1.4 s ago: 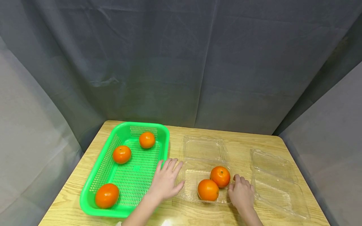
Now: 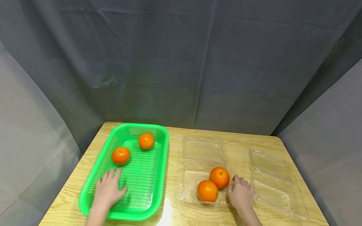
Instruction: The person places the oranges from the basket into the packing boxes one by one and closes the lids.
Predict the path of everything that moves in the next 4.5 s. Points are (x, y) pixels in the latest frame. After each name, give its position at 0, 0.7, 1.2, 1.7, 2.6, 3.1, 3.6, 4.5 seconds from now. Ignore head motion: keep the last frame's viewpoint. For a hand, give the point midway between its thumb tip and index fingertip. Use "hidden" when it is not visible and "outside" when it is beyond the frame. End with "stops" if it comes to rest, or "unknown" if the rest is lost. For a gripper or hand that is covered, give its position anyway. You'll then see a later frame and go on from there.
orange: hidden (109, 194) (109, 194) (115, 185) (140, 166) (156, 162) (175, 161) (195, 165)
left hand: (131, 175) (123, 186) (124, 187) (129, 178) (151, 162) (167, 160) (185, 160) (205, 166)

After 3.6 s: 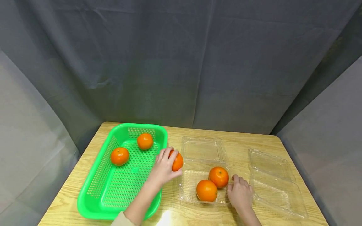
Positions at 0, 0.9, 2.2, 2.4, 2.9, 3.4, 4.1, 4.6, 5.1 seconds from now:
orange: (174, 161) (194, 165) (195, 174) stops
left hand: (184, 160) (204, 165) (205, 174) (205, 175) (206, 175) (206, 174) (203, 143) (196, 140) (190, 142)

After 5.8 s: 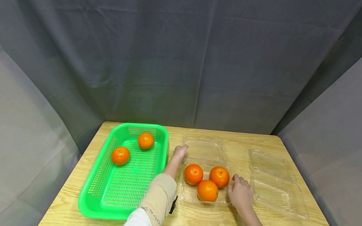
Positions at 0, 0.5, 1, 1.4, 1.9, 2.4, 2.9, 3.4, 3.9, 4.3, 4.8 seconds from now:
clear plastic clamshell box: (204, 169) (205, 167) (206, 165) (206, 165) (207, 167) (208, 171) (208, 175) (209, 178) (209, 180) stops
left hand: (191, 145) (193, 140) (194, 133) (195, 128) (196, 129) (198, 136) (198, 146) (198, 152) (199, 162) (201, 171) (200, 180)

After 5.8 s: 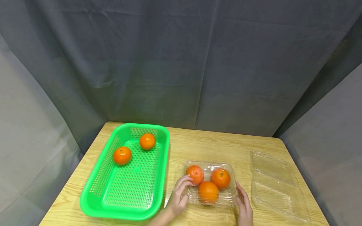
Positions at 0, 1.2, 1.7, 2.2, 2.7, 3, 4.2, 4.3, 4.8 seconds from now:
orange: (208, 192) (208, 192) (208, 192) (208, 192) (208, 192) (208, 192) (208, 191) (208, 190) (208, 185)
clear plastic clamshell box: (209, 184) (209, 184) (209, 184) (209, 184) (209, 184) (209, 184) (208, 182) (208, 182) (208, 176)
left hand: (195, 187) (188, 197) (189, 197) (189, 198) (188, 195) (188, 188) (202, 188) (202, 188) (202, 182)
right hand: (242, 189) (240, 199) (240, 203) (240, 203) (239, 203) (242, 197) (226, 190) (226, 189) (225, 184)

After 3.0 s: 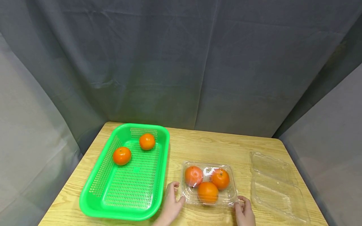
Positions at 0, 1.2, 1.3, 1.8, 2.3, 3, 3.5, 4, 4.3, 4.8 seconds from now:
orange: (208, 193) (207, 191) (207, 191) (207, 185) (207, 178) (207, 167) (205, 158) (203, 151) (203, 148) (202, 145)
orange: (193, 176) (194, 174) (194, 174) (194, 169) (194, 163) (195, 153) (194, 146) (193, 140) (192, 137) (192, 135)
orange: (219, 179) (220, 177) (220, 177) (219, 172) (219, 166) (218, 156) (216, 149) (214, 142) (212, 139) (211, 137)
clear plastic clamshell box: (209, 184) (208, 183) (208, 182) (208, 177) (207, 170) (207, 160) (206, 152) (204, 146) (203, 142) (202, 140)
left hand: (188, 189) (202, 189) (202, 188) (202, 182) (203, 174) (203, 162) (202, 153) (200, 146) (199, 143) (198, 140)
right hand: (242, 197) (225, 190) (225, 189) (225, 184) (224, 177) (223, 165) (221, 157) (219, 150) (218, 146) (217, 143)

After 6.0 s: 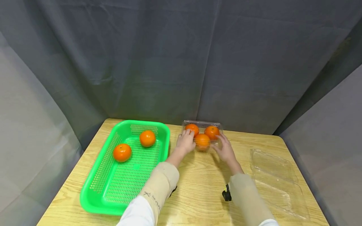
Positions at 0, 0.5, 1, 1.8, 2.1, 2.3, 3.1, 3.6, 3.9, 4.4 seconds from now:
clear plastic clamshell box: (277, 183) (277, 183) (277, 183) (277, 183) (277, 183) (277, 183) (276, 182) (271, 182) (265, 183) (257, 183)
left hand: (199, 136) (210, 140) (220, 150) (243, 170) (250, 176) (252, 179) (257, 188) (253, 187) (250, 182) (243, 176)
right hand: (219, 140) (227, 145) (244, 155) (285, 176) (298, 183) (302, 188) (306, 196) (302, 198) (297, 196) (290, 194)

